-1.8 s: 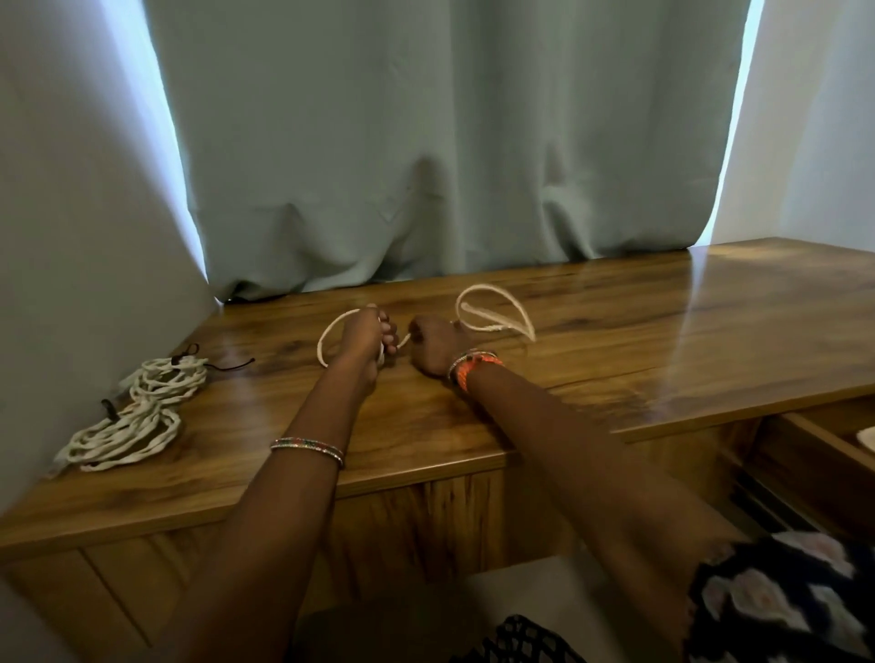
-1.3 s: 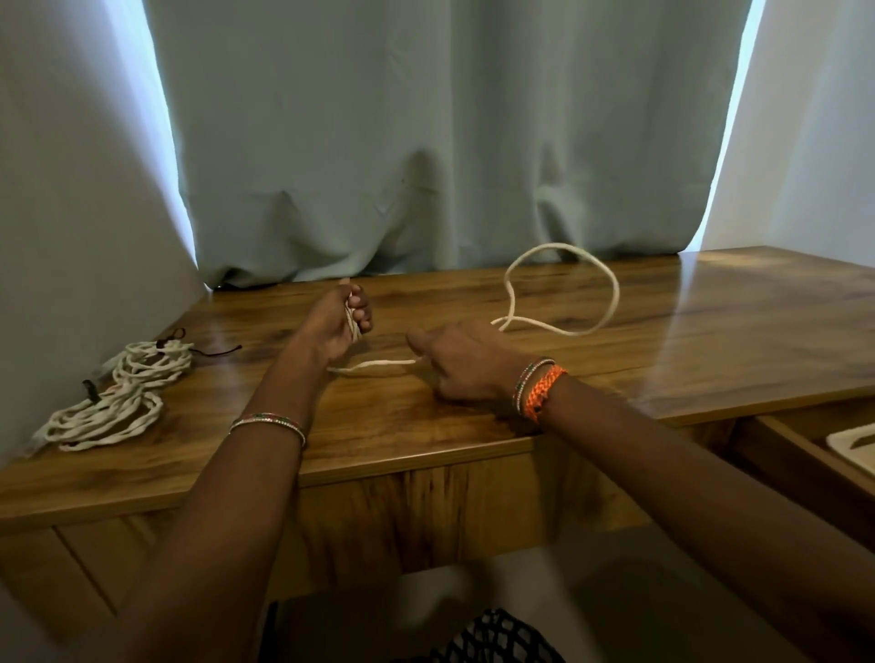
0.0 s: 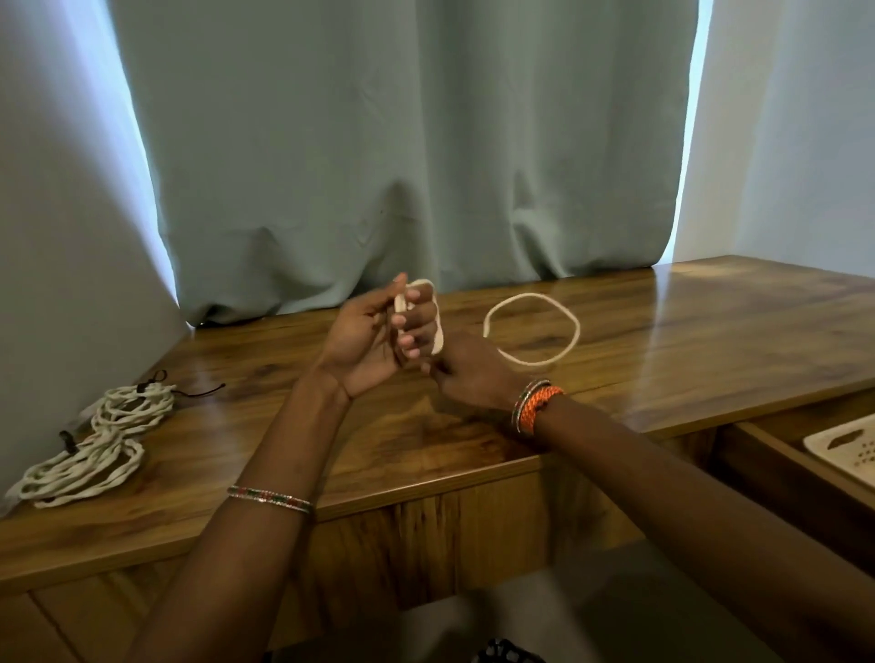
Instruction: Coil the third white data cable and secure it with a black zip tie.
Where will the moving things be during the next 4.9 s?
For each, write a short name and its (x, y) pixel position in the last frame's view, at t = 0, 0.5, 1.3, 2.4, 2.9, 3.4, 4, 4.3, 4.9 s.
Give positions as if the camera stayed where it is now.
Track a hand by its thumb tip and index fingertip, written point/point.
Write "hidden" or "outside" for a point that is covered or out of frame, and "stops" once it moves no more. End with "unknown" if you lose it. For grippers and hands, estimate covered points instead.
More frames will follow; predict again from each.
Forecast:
white data cable: (432, 317) (387, 358) (437, 325) (410, 319) (385, 341) (404, 350) (432, 325) (464, 323) (412, 328)
left hand: (418, 277)/(419, 297) (377, 279)/(391, 308) (437, 286)/(433, 341) (409, 310)/(403, 318) (405, 291)/(394, 313) (428, 307)/(426, 325) (435, 296)/(450, 330) (458, 268)/(467, 309) (403, 276)/(427, 309)
right hand: (421, 365)/(417, 356) (427, 398)/(424, 387) (458, 302)/(451, 289) (428, 271)/(402, 291) (404, 327)/(395, 360) (404, 424)/(419, 429) (451, 276)/(454, 288) (446, 324)/(450, 315) (430, 404)/(403, 388)

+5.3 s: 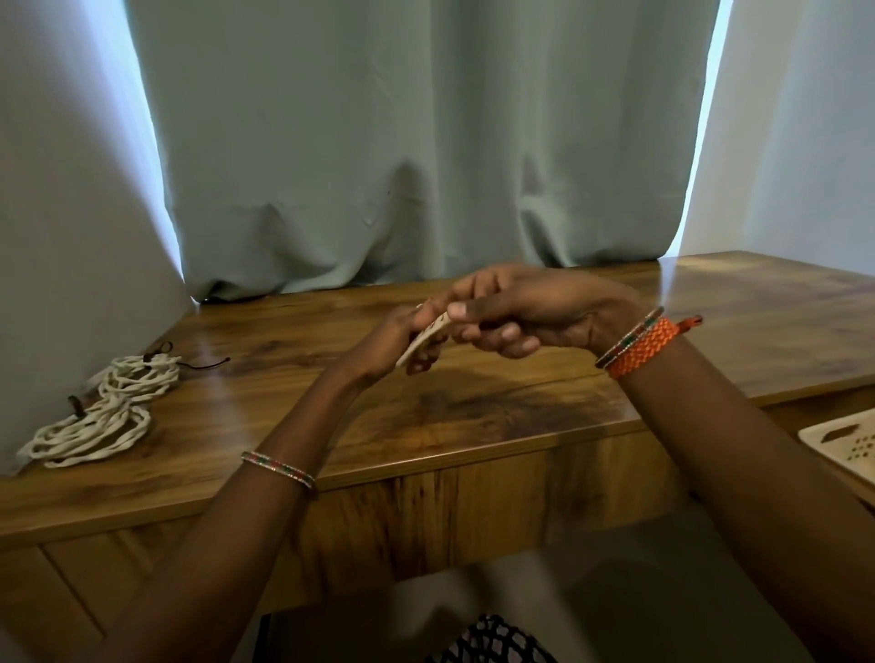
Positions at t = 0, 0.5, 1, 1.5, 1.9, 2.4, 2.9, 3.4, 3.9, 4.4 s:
white data cable: (424, 336) (454, 310) (440, 302) (429, 297) (418, 305) (228, 313) (133, 334) (283, 310) (359, 295) (377, 281)
black zip tie: (206, 365) (206, 365) (206, 365) (206, 365) (206, 365) (197, 362) (191, 360) (318, 290) (362, 296) (360, 285)
left hand: (440, 306)/(452, 331) (453, 267)/(454, 306) (432, 247)/(424, 298) (412, 272)/(436, 308) (388, 259)/(420, 298) (162, 267)/(205, 303) (66, 287)/(109, 325) (238, 268)/(262, 296) (319, 256)/(342, 289) (349, 254)/(342, 245)
right hand: (447, 318)/(417, 326) (461, 259)/(446, 269) (463, 250)/(424, 290) (440, 289)/(423, 294) (433, 284)/(419, 293) (253, 271)/(227, 293) (210, 360)/(213, 359) (335, 278)/(334, 292) (370, 290)/(363, 317) (379, 281)/(373, 296)

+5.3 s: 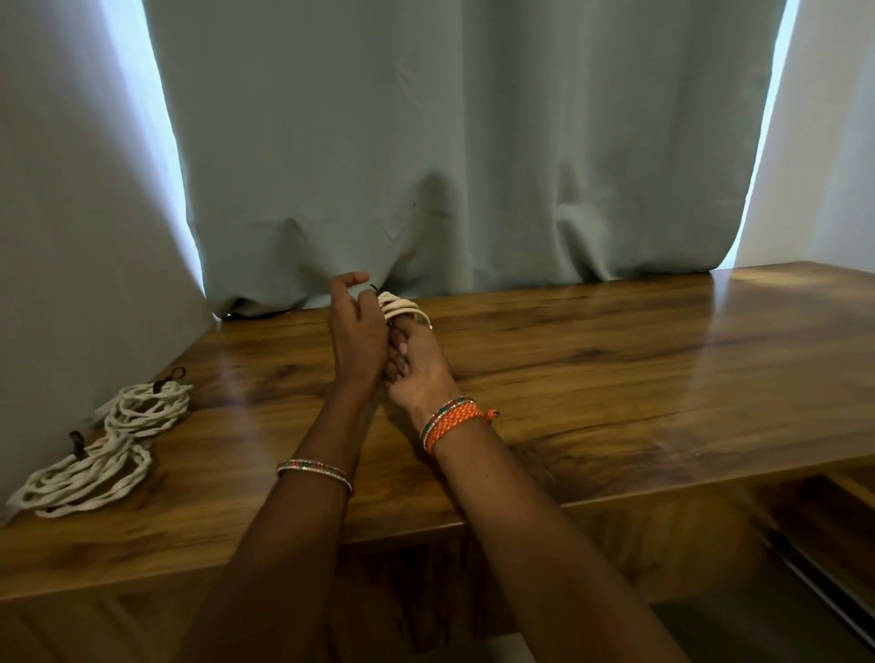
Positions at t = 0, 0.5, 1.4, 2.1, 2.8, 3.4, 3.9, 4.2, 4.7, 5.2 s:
white data cable: (403, 314) (395, 313) (397, 358) (381, 357) (401, 366) (409, 368) stops
black zip tie: (375, 288) (382, 295) (394, 307) (382, 345) (402, 325) (411, 331) stops
left hand: (362, 294)/(369, 277) (359, 285)/(379, 294) (393, 304)/(399, 310) (356, 318)/(365, 321) (399, 310)/(405, 316) (405, 314)/(414, 320) (394, 310)/(398, 302) (397, 306)/(382, 280) (400, 308)/(388, 280) (399, 307)/(389, 282)
right hand: (391, 316)/(391, 332) (387, 313)/(385, 326) (407, 310)/(407, 307) (396, 342)/(395, 341) (416, 308)/(407, 306) (421, 317)/(417, 314) stops

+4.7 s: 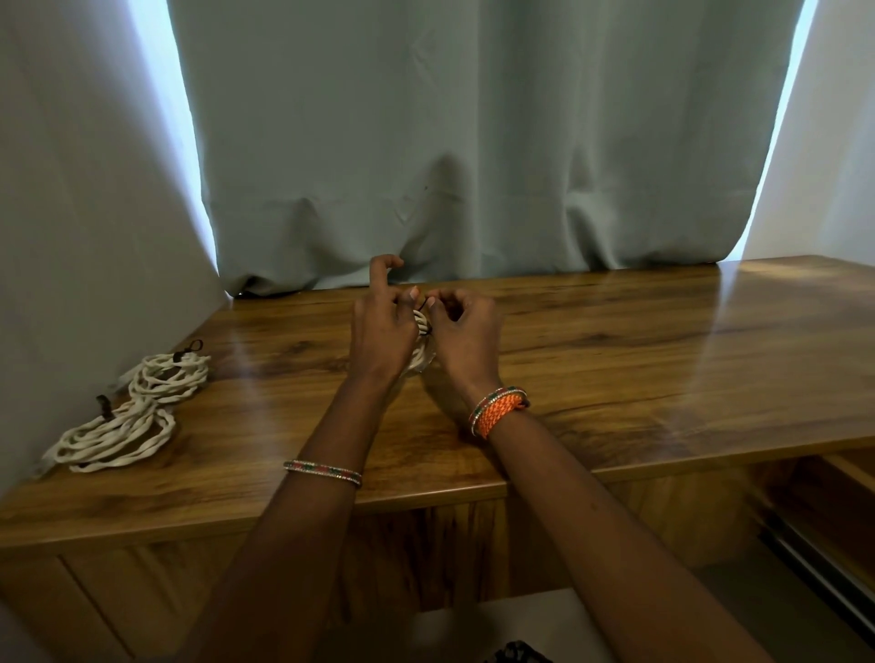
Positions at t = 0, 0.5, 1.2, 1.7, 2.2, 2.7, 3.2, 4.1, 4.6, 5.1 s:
white data cable: (420, 342) (420, 342) (422, 342) (422, 342) (420, 341) (422, 350) (441, 340) (417, 341) (442, 346) (438, 346)
black zip tie: (422, 305) (423, 305) (424, 306) (425, 305) (424, 307) (433, 324) (452, 294) (431, 312) (455, 310) (444, 314)
left hand: (413, 285)/(403, 258) (412, 285)/(404, 260) (417, 285)/(411, 262) (417, 285)/(411, 262) (415, 288)/(411, 266) (425, 291)/(422, 276) (450, 299)/(452, 312) (432, 304)/(434, 305) (453, 321)/(457, 310) (438, 315)/(450, 311)
right hand: (435, 294)/(426, 293) (438, 292)/(429, 291) (436, 294)/(427, 292) (442, 292)/(431, 290) (434, 296)/(422, 295) (429, 308)/(431, 309) (471, 294)/(458, 286) (426, 297)/(435, 301) (465, 294)/(466, 293) (454, 282)/(463, 291)

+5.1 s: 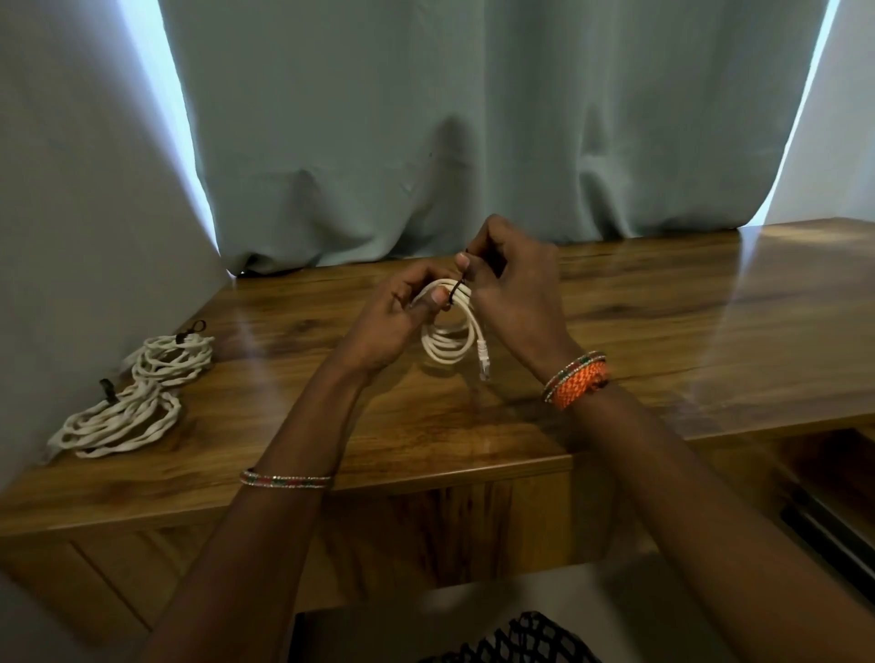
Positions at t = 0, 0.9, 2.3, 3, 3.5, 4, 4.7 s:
white data cable: (448, 321) (458, 352) (448, 315) (444, 352) (445, 362) (448, 377) (441, 354)
black zip tie: (455, 287) (474, 318) (449, 263) (467, 312) (476, 329) (475, 349) (470, 324)
left hand: (448, 289)/(461, 284) (471, 312)/(489, 313) (452, 283)/(458, 267) (464, 324)/(478, 318) (471, 338)/(479, 331) (474, 359)/(488, 350) (468, 329)/(478, 321)
right hand: (465, 253)/(475, 262) (485, 309)/(468, 296) (457, 249)/(463, 236) (472, 306)/(465, 302) (470, 317)/(472, 321) (473, 349)/(467, 317) (470, 334)/(467, 324)

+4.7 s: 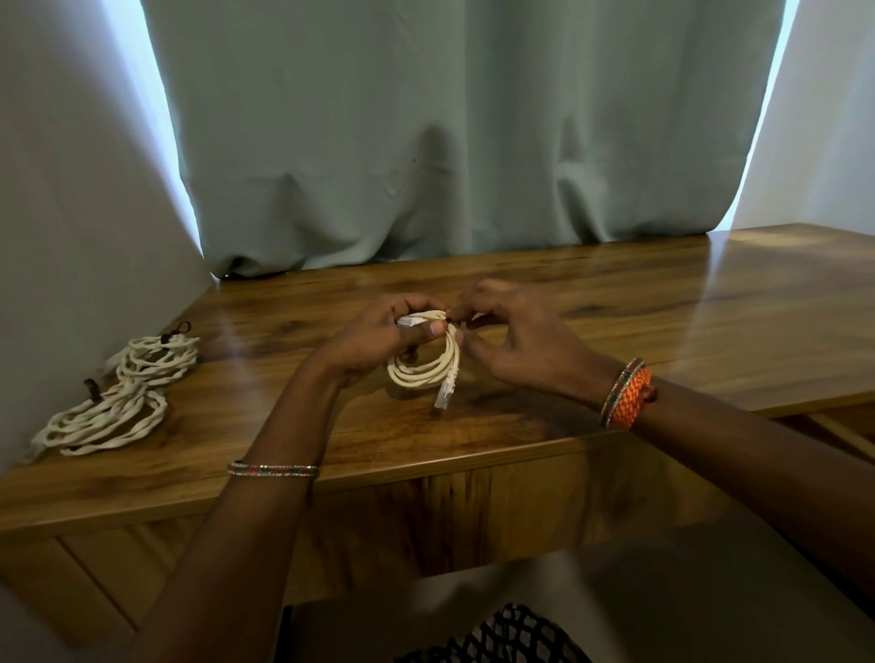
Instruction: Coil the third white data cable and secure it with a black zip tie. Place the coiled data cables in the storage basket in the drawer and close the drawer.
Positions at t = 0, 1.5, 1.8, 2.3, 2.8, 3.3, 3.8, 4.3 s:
white data cable: (424, 350) (285, 296) (207, 316) (198, 319) (198, 319) hidden hidden hidden
black zip tie: (451, 321) (296, 273) (223, 299) hidden hidden hidden hidden hidden
coiled twisted white cable with black tie: (104, 417) (104, 417) (104, 417) (119, 416) (156, 397) (814, 315) outside outside
coiled twisted white cable with black tie: (157, 358) (157, 358) (157, 358) (157, 358) (207, 361) (838, 297) outside outside
left hand: (449, 326)/(459, 319) (236, 257)/(231, 249) (48, 296)/(65, 269) (122, 397)/(118, 382) (155, 426)/(142, 418) (803, 335)/(806, 318) outside outside
right hand: (451, 331)/(448, 321) (304, 291)/(304, 297) (222, 314)/(222, 312) (205, 295)/(217, 280) (227, 381)/(234, 370) (851, 337)/(863, 329) outside outside

